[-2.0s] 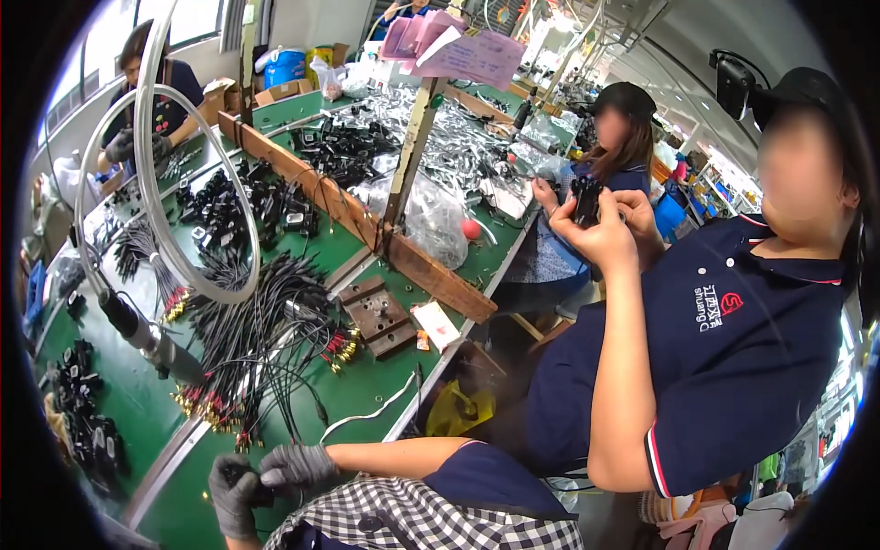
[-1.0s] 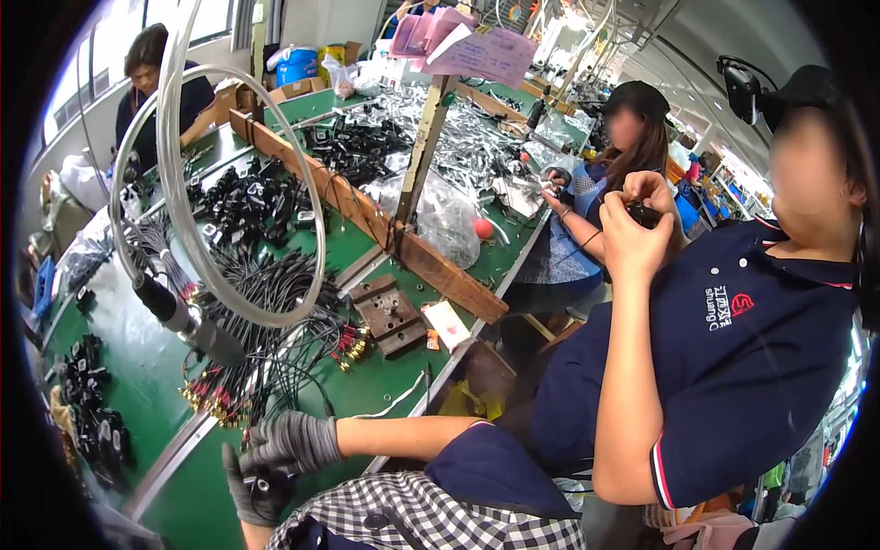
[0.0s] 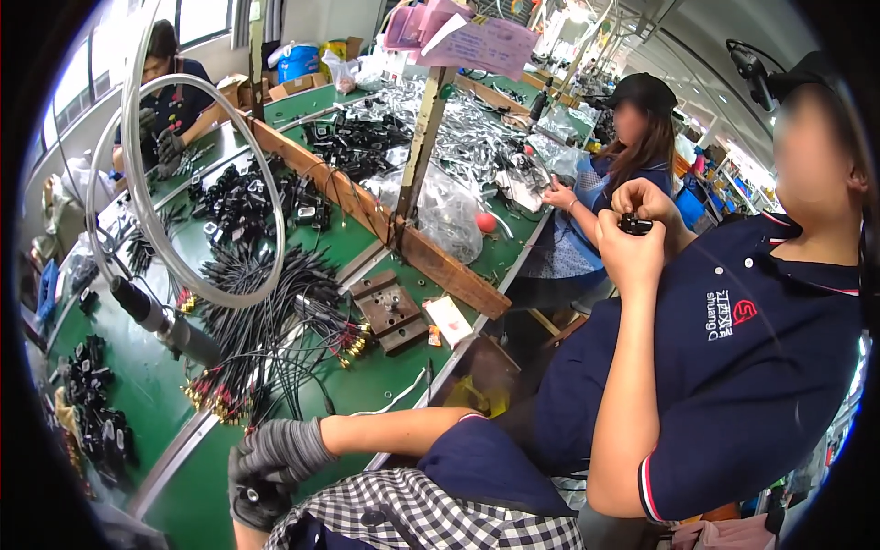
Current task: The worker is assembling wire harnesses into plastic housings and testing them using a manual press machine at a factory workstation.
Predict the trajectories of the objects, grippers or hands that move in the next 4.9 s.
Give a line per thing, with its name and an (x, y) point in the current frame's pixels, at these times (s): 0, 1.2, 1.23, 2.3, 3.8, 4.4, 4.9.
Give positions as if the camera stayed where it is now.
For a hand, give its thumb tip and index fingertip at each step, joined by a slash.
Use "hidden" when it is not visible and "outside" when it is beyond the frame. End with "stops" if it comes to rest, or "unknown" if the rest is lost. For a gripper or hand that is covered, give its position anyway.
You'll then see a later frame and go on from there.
black plastic housing: (257, 492) (251, 477) (250, 477) (262, 451) (235, 436) (213, 447) (227, 459)
black cable with brass terminals: hidden (218, 469) (217, 470) (255, 487) (253, 485) hidden hidden
black cable with brass terminals: hidden hidden hidden hidden (281, 419) (258, 431) (256, 451)
left hand: (233, 449)/(260, 445) (272, 457)/(267, 432) (273, 457)/(267, 433) (238, 410)/(275, 413) (231, 426)/(220, 403) (209, 437)/(195, 420) (218, 447)/(209, 430)
right hand: (268, 481)/(251, 475) (268, 467)/(241, 456) (267, 466)/(241, 456) (254, 435)/(238, 424) (262, 392)/(250, 378) (296, 385)/(282, 400) (268, 438)/(269, 421)

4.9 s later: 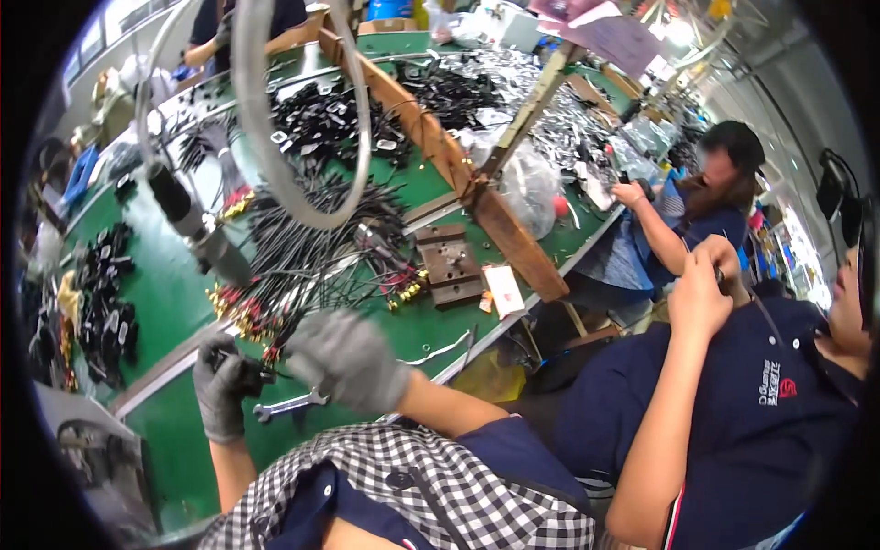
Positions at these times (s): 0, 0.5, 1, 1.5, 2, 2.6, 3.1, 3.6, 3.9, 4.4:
black plastic housing: (242, 374) (263, 384) (285, 392) (288, 399) (287, 396) (283, 367) (298, 368) (301, 373) (304, 380) (307, 388)
black cable with brass terminals: (279, 373) (281, 367) (278, 372) (275, 377) (265, 389) (261, 368) (277, 369) (280, 369) (279, 377) (284, 407)
left hand: (238, 360)/(230, 339) (274, 372)/(265, 351) (272, 369)/(281, 358) (262, 352)/(296, 359) (263, 351)/(293, 374) (278, 338)/(302, 355) (288, 342)/(304, 360) (299, 348)/(317, 369) (308, 346)/(325, 377) (289, 328)/(321, 363)
right hand: (300, 362)/(304, 344) (287, 386)/(282, 386) (288, 380)/(274, 372) (296, 382)/(266, 377) (291, 376)/(266, 366) (288, 369)/(274, 361) (304, 359)/(294, 351) (314, 367)/(302, 351) (317, 382)/(300, 368) (314, 377)/(288, 356)

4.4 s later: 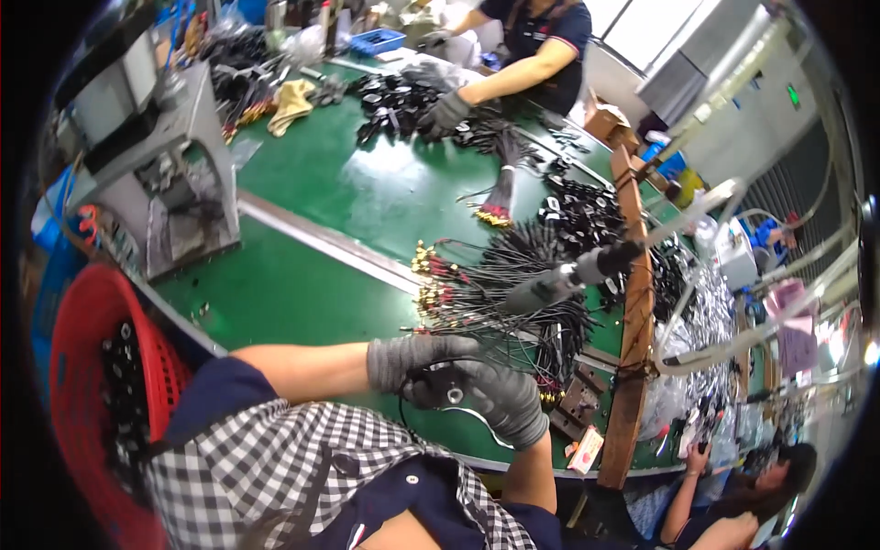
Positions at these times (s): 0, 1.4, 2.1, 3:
black plastic housing: (443, 388) (430, 387) (425, 405) (437, 363)
black cable with brass terminals: (410, 379) (454, 384) (445, 396) (443, 386)
left hand: (474, 342)/(466, 384) (453, 357)/(455, 391) (450, 382)/(446, 407) (455, 326)/(458, 336)
right hand: (464, 389)/(463, 360) (457, 392)/(455, 369) (452, 419)/(443, 398) (449, 365)/(460, 346)

